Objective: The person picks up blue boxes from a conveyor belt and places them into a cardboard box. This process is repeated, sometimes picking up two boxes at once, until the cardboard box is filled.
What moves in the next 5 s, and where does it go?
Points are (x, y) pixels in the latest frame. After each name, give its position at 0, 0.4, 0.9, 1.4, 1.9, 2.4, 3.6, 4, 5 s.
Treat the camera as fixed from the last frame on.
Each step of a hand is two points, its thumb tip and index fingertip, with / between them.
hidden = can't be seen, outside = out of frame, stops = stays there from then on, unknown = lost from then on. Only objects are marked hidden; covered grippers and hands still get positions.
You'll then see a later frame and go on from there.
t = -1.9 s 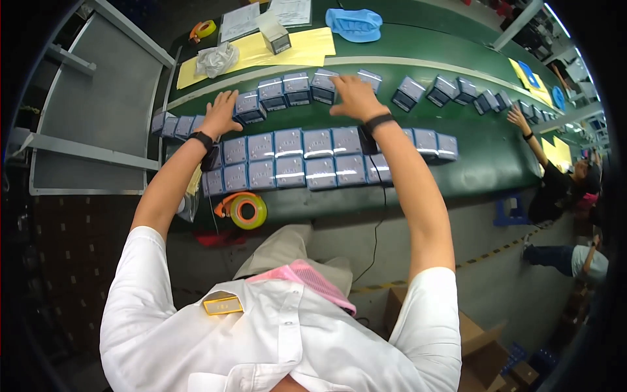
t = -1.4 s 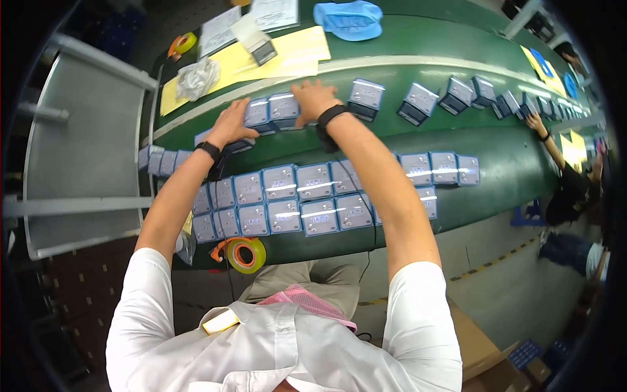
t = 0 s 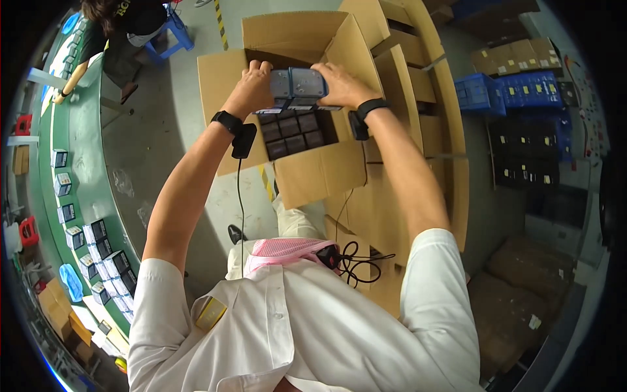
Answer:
bunch of blue boxes: (297, 86) (292, 85) (279, 97) (283, 102) hidden hidden hidden hidden hidden
bunch of blue boxes: (87, 267) (87, 267) (87, 267) (87, 267) (87, 267) (87, 267) (87, 267) (87, 267) (104, 292)
left hand: (268, 93)/(271, 63) (272, 82)/(272, 71) (268, 96)/(263, 89) (287, 94)/(280, 90) (238, 136)/(232, 120) (189, 299)/(191, 292) (194, 308)/(187, 296) (131, 332)/(115, 328) (115, 302)/(99, 298)
right hand: (321, 100)/(313, 69) (312, 95)/(306, 69) (297, 97)/(291, 81) (288, 104)/(287, 89) (300, 71)/(301, 69) (205, 227)/(203, 222) (192, 254)/(199, 248) (103, 268)/(95, 264) (107, 282)/(95, 282)

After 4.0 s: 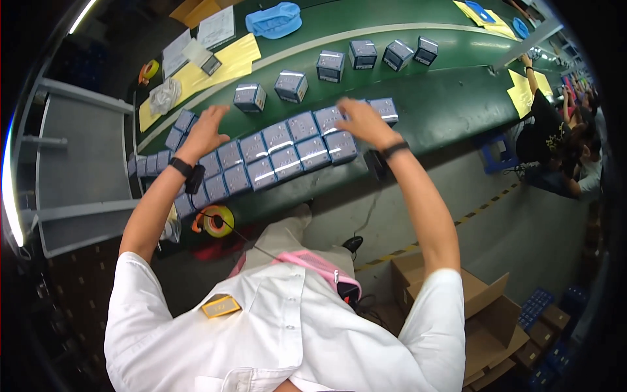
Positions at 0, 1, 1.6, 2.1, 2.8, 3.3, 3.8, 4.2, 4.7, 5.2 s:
bunch of blue boxes: (291, 86) (276, 89) (451, 213) (477, 336) (426, 307) (434, 312) hidden hidden hidden hidden
bunch of blue boxes: (177, 137) (177, 137) (177, 137) (177, 137) (177, 137) (177, 137) (177, 137) (177, 137) (177, 137) (179, 154)
left hand: (228, 139)/(231, 109) (261, 105)/(265, 76) (420, 210)/(457, 186) (470, 329)/(489, 325) (423, 302)/(429, 296) (444, 316)/(443, 313) (414, 287)/(420, 278) (208, 202)/(204, 192) (173, 163)/(157, 149) (164, 178)/(153, 153)
right hand: (338, 125)/(341, 107) (292, 100)/(290, 76) (444, 233)/(474, 207) (466, 348)/(485, 342) (416, 321)/(430, 308) (434, 318)/(436, 315) (461, 332)/(464, 317) (309, 223)/(304, 208) (195, 125)/(167, 125) (190, 126)/(168, 129)

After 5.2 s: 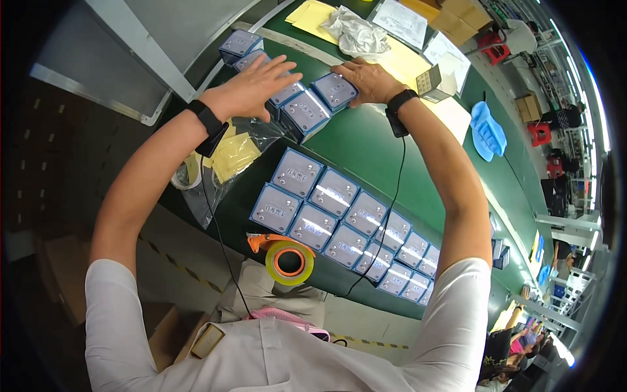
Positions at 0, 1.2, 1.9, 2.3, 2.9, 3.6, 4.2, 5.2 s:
bunch of blue boxes: (308, 108) (393, 141) outside outside (330, 371) (323, 376) hidden hidden
left hand: (264, 110)/(299, 71) (353, 138)/(392, 108) outside outside (346, 383)/(349, 379) outside (344, 277)/(359, 259) (219, 63)/(247, 28)
right hand: (358, 106)/(337, 71) (415, 186)/(432, 150) outside outside (331, 391)/(342, 390) (319, 383)/(328, 379) outside (248, 89)/(280, 57)

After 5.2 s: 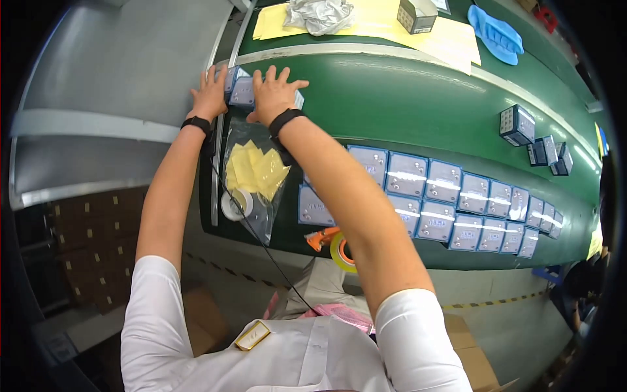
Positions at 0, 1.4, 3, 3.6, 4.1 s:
bunch of blue boxes: (248, 92) outside hidden hidden hidden
bunch of blue boxes: (512, 238) (512, 238) (512, 238) (512, 238) (500, 234)
left hand: (222, 105)/(226, 66) outside outside (451, 256)/(473, 228) (460, 239)/(478, 217)
right hand: (254, 114)/(263, 74) outside (474, 389)/(474, 385) (509, 300)/(520, 288) (498, 246)/(509, 224)

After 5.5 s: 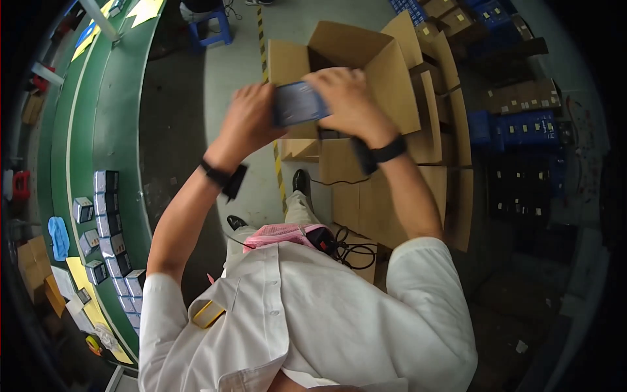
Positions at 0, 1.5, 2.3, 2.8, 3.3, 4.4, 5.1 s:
bunch of blue boxes: (106, 203) (106, 203) (106, 203) (112, 203) (181, 130) (333, 142) hidden
left hand: (280, 127)/(276, 91) (263, 102)/(268, 90) (126, 238)/(108, 236) (123, 223)/(105, 217) (167, 165)/(151, 127) (319, 140)/(318, 137) (164, 231)/(152, 219)
right hand: (323, 111)/(310, 80) (384, 81)/(381, 79) (137, 177)/(116, 174) (123, 189)/(107, 191) (218, 123)/(190, 97) (343, 149)/(340, 133) (351, 81)/(351, 71)

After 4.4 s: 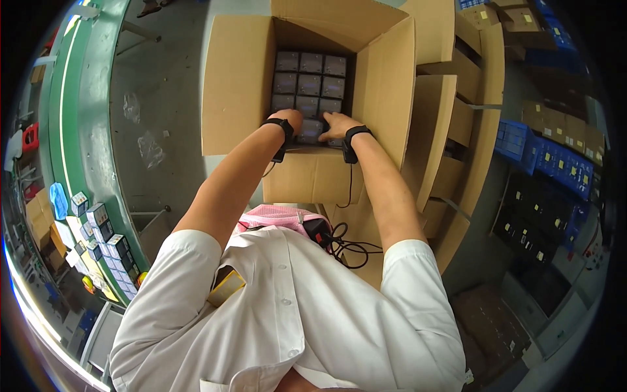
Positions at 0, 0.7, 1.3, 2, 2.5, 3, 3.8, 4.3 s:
bunch of blue boxes: (102, 234) (102, 234) (111, 244) (104, 215) (98, 202) (321, 97) (308, 104) (279, 122)
left hand: (293, 125)/(295, 119) (131, 218)/(121, 206) (119, 247)/(108, 244) (113, 230)/(100, 223) (106, 219)/(90, 206) (286, 112)/(289, 79) (295, 106)/(293, 101) (181, 186)/(178, 174)
right hand: (321, 139)/(325, 116) (326, 66)/(332, 50) (112, 216)/(96, 221) (113, 206)/(98, 205) (112, 191)/(94, 186) (344, 112)/(339, 70) (315, 103)/(321, 91) (283, 90)/(286, 76)

